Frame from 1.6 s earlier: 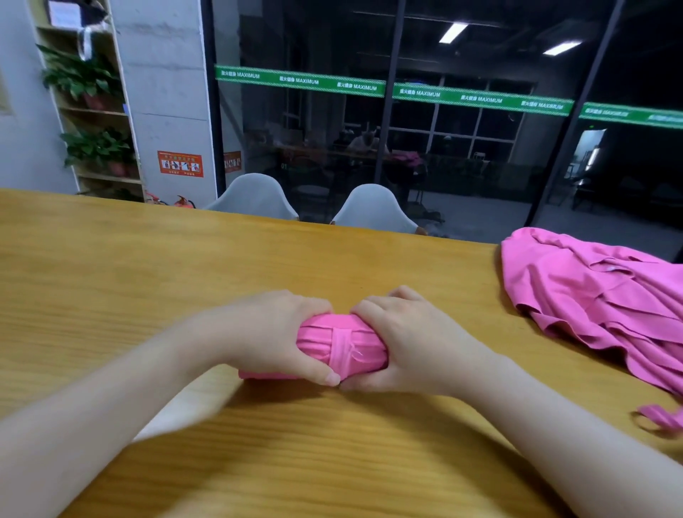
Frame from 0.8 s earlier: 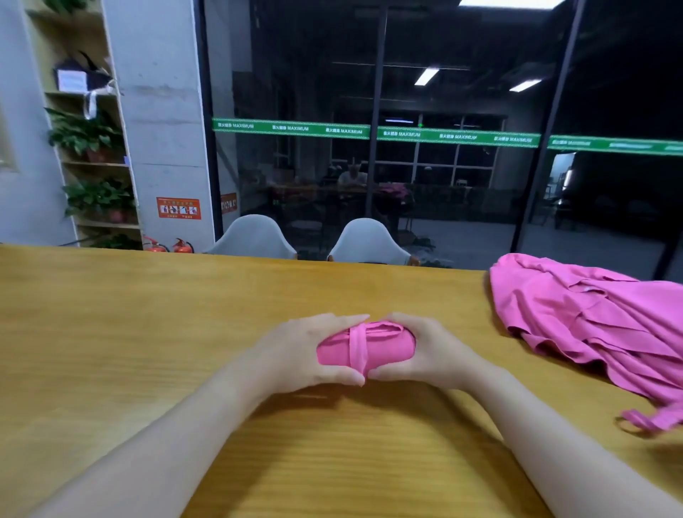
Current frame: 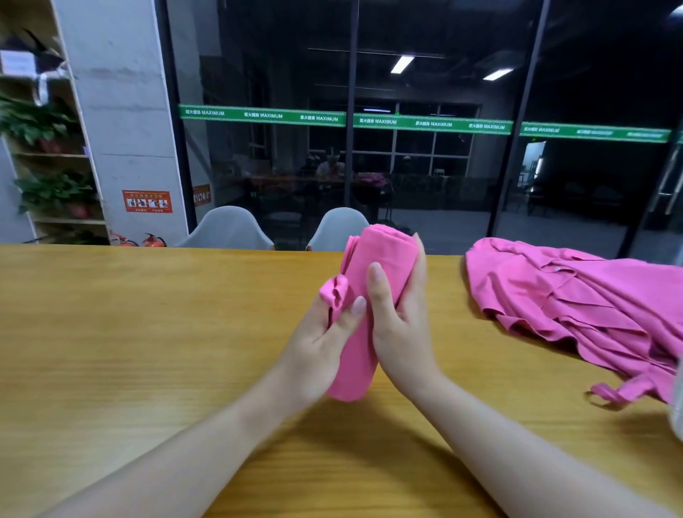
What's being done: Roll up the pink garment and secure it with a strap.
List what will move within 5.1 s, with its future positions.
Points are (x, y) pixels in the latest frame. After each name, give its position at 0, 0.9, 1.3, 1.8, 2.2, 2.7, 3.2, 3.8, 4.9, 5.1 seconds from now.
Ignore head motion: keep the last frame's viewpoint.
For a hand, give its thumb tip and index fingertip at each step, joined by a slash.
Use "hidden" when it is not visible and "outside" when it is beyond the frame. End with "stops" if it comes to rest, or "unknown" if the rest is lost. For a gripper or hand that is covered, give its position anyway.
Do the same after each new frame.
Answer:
rolled pink garment with strap: (364, 310) (352, 325) (356, 328) (374, 324) (378, 326) (379, 324) (359, 329) (362, 336) (368, 310) (366, 310)
left hand: (364, 299)/(370, 280) (332, 287)/(335, 328) (332, 298)/(329, 336) (338, 319)/(342, 327) (327, 304)/(335, 317) (301, 279)/(317, 292) (290, 272)/(309, 284) (321, 290)/(340, 289) (352, 320)/(353, 328) (335, 303)/(337, 308)
right hand: (374, 265)/(404, 233) (338, 300)/(356, 244) (340, 308)/(356, 244) (342, 314)/(367, 246) (346, 315)/(365, 253) (349, 305)/(367, 253) (338, 351)/(336, 273) (338, 350)/(335, 291) (353, 315)/(381, 293) (345, 314)/(377, 282)

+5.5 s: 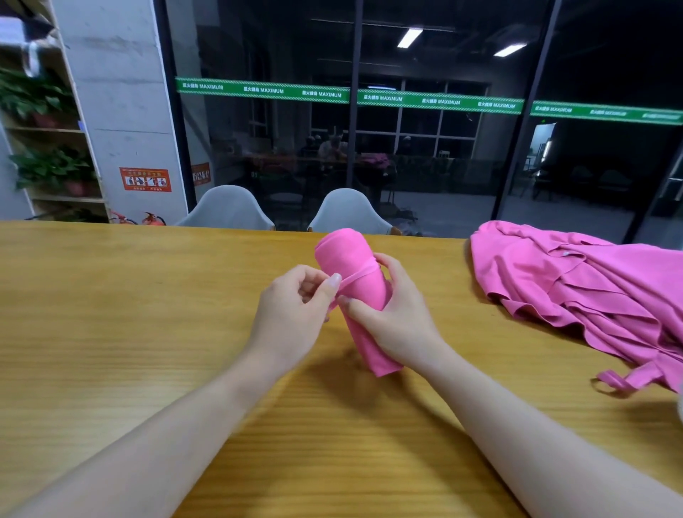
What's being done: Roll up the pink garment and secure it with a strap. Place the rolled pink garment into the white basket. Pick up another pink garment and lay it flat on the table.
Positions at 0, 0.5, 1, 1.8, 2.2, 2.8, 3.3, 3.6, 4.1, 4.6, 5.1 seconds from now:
rolled pink garment with strap: (361, 297) (357, 301) (366, 283) (371, 308) (588, 282) outside outside outside outside stops
loose pink garment: (585, 282) (585, 282) (585, 282) (585, 282) (585, 282) (585, 282) (585, 282) (585, 282) (585, 282) (585, 282) (568, 314)
left hand: (333, 276)/(333, 287) (336, 279)/(339, 287) (309, 284)/(300, 316) (369, 305)/(368, 273) (597, 287)/(557, 220) outside outside outside outside (600, 259)/(607, 236) (593, 263)/(598, 259)
right hand: (343, 300)/(368, 257) (333, 312)/(358, 257) (348, 279)/(367, 255) (380, 286)/(373, 276) (603, 300)/(626, 213) outside outside outside outside (642, 257)/(648, 232) (631, 270)/(625, 276)

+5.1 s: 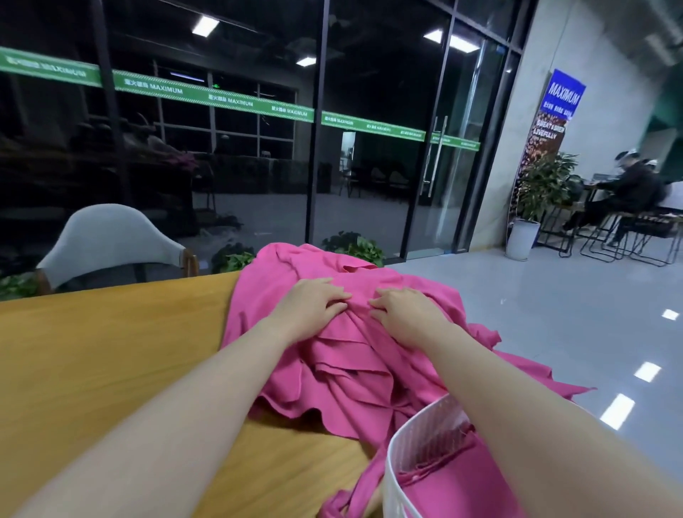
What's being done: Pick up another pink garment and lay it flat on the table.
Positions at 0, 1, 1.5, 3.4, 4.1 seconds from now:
loose pink garment: (357, 326) (115, 396) hidden hidden hidden
left hand: (344, 302)/(351, 293) (77, 161)/(59, 192) outside unknown
right hand: (373, 306)/(373, 309) (195, 161)/(191, 196) outside unknown

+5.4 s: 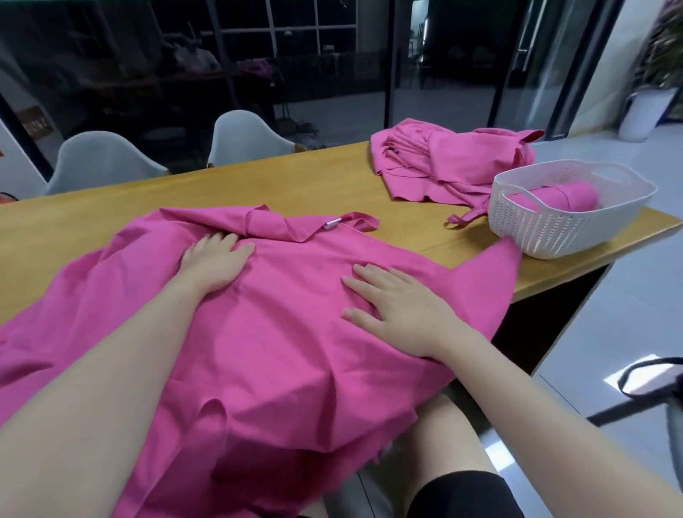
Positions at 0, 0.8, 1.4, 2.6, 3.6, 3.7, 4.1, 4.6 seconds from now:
loose pink garment: (272, 342) (268, 387) (253, 359) (264, 292) (297, 350) (298, 350) (301, 324) (300, 306)
left hand: (248, 242)/(238, 246) (286, 284)/(267, 266) (197, 274)/(176, 259) (229, 182)/(229, 189) (326, 254)/(333, 259) (327, 255)/(327, 260) (276, 194)/(275, 202) (300, 178)/(298, 185)
right hand: (344, 311)/(344, 275) (324, 286)/(333, 290) (240, 224)/(275, 231) (273, 170)/(264, 142) (334, 269)/(313, 254) (336, 259)/(322, 248) (324, 229)/(325, 221) (275, 173)/(289, 184)

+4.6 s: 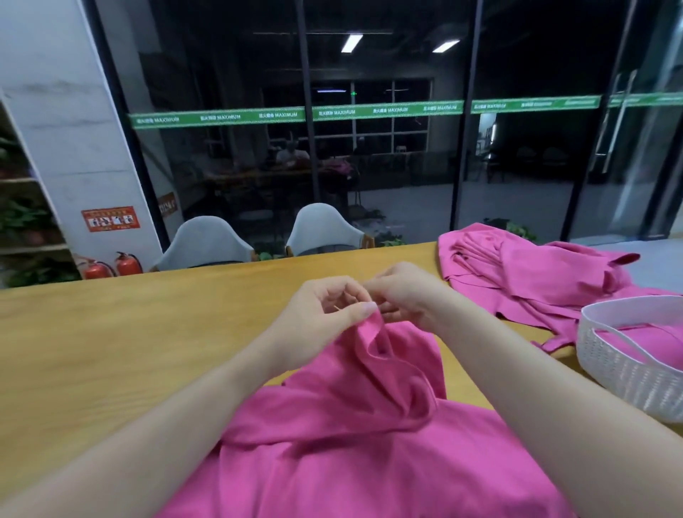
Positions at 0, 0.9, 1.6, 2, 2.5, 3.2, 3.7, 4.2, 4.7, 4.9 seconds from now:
loose pink garment: (357, 438) (365, 425) (356, 381) (372, 387) (386, 390) (377, 376) (336, 375) (325, 391) (314, 366) (324, 366)
left hand: (372, 306)/(370, 312) (371, 275)/(377, 283) (365, 223)/(357, 219) (385, 282)/(398, 276) (373, 246)/(379, 259) (367, 241)/(367, 243) (276, 265)/(270, 290) (248, 278)/(244, 290) (254, 261)/(242, 261) (277, 286)/(255, 292)
right hand: (349, 292)/(360, 303) (402, 271)/(402, 276) (366, 209)/(367, 231) (386, 198)/(371, 206) (416, 213)/(405, 223) (368, 186)/(367, 190) (401, 196)/(398, 203) (406, 214)/(407, 220) (396, 240)/(400, 243) (388, 265)/(394, 265)

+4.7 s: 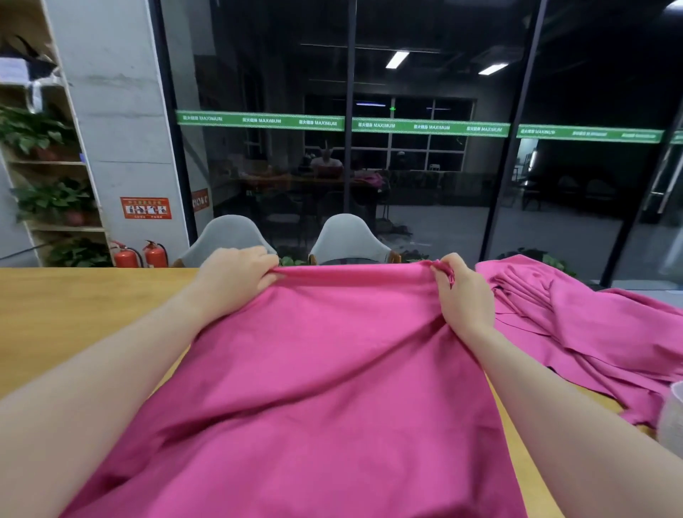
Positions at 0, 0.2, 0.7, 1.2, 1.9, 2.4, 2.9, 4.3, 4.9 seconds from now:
loose pink garment: (331, 401) (341, 398) (355, 421) (347, 485) (350, 477) (363, 466) (369, 466) (315, 486) (306, 488)
left hand: (280, 274)/(267, 272) (300, 303)/(276, 305) (308, 315)/(292, 317) (269, 366)/(252, 377) (265, 359)/(262, 366) (269, 361)/(274, 372) (265, 345)/(270, 352) (187, 368)/(188, 374) (144, 393)/(158, 376)
right hand: (438, 269)/(442, 273) (423, 293)/(430, 294) (399, 299)/(407, 304) (320, 362)/(332, 341) (297, 375)/(289, 352) (322, 359)/(337, 333) (320, 368)/(327, 318) (253, 425)/(254, 376) (251, 419)/(258, 375)

